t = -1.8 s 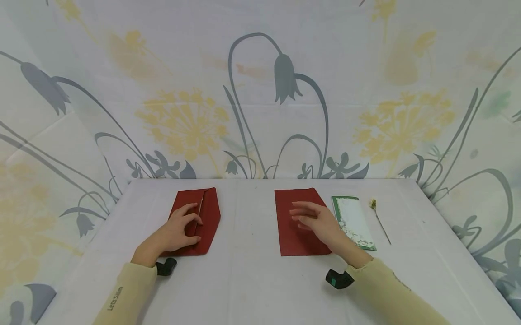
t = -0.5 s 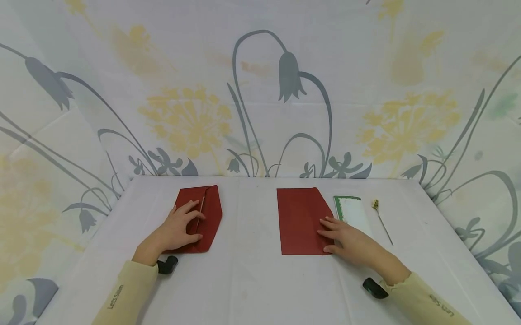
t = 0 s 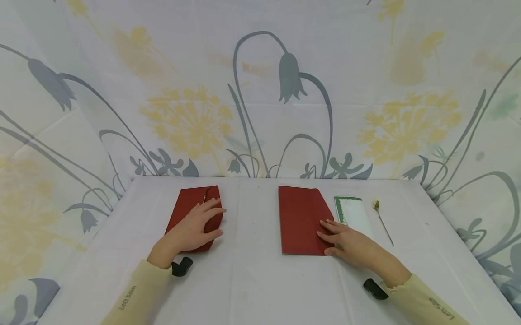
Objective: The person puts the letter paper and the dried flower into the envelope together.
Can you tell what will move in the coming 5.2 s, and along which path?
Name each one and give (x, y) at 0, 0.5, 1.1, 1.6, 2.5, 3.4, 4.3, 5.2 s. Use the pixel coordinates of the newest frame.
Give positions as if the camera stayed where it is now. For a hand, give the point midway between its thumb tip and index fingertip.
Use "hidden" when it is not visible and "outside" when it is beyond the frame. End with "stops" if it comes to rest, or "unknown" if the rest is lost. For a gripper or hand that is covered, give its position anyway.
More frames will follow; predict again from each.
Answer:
left hand: (226, 220) (262, 229) (293, 228) (306, 233) (313, 235) stops
right hand: (324, 242) (324, 243) (323, 243) (322, 242) (323, 242) (324, 242) (336, 231) (365, 219)

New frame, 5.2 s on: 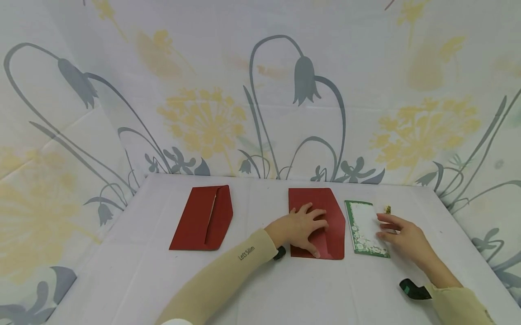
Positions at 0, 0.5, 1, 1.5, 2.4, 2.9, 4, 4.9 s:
white letter paper with green border: (366, 228) (365, 229) (364, 229) (364, 229) (366, 228) (370, 227) (374, 216) (352, 219)
right hand: (377, 224) (375, 231) (373, 232) (373, 230) (376, 227) (383, 224) (387, 213) (365, 217)

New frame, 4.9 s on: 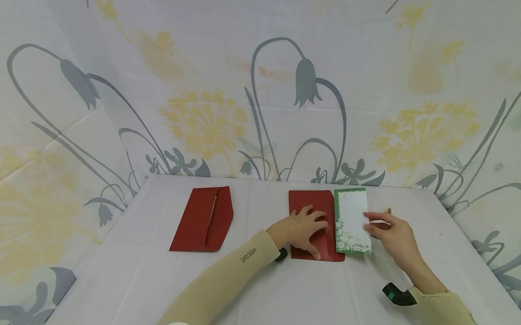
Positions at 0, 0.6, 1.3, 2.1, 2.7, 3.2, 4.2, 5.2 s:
white letter paper with green border: (353, 220) (343, 228) (336, 227) (331, 227) stops
right hand: (365, 218) (356, 226) (349, 225) (340, 224) (337, 223) (333, 223) stops

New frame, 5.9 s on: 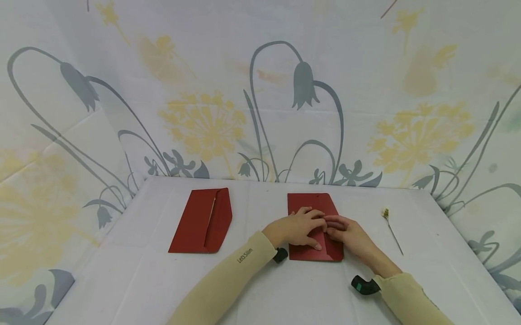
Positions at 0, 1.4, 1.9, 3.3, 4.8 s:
right hand: (327, 222) (388, 219) (399, 227) (392, 229) (386, 231)

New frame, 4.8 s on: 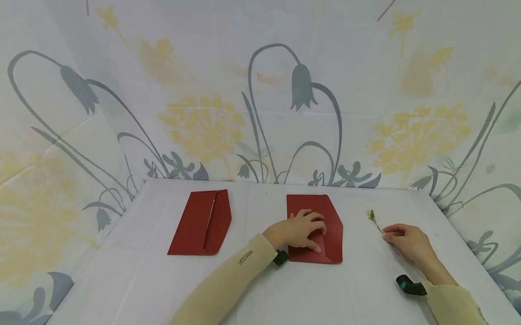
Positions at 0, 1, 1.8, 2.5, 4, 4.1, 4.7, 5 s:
dried yellow flower: (382, 231) (383, 228) (375, 222) (359, 221) (327, 226) stops
right hand: (385, 232) (386, 231) (375, 223) (359, 223) (329, 226) stops

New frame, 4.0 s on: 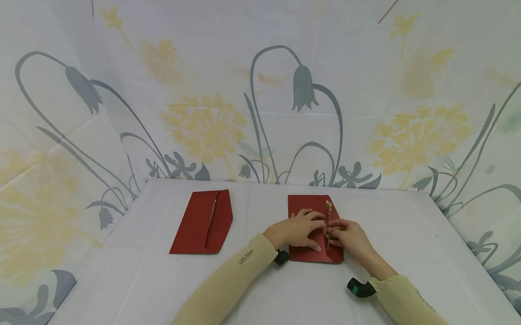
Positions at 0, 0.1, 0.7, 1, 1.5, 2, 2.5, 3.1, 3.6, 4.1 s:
right hand: (330, 226) (329, 226) (328, 226) (327, 227) (325, 228) (324, 228) (328, 223) (330, 210) (326, 210) (323, 213)

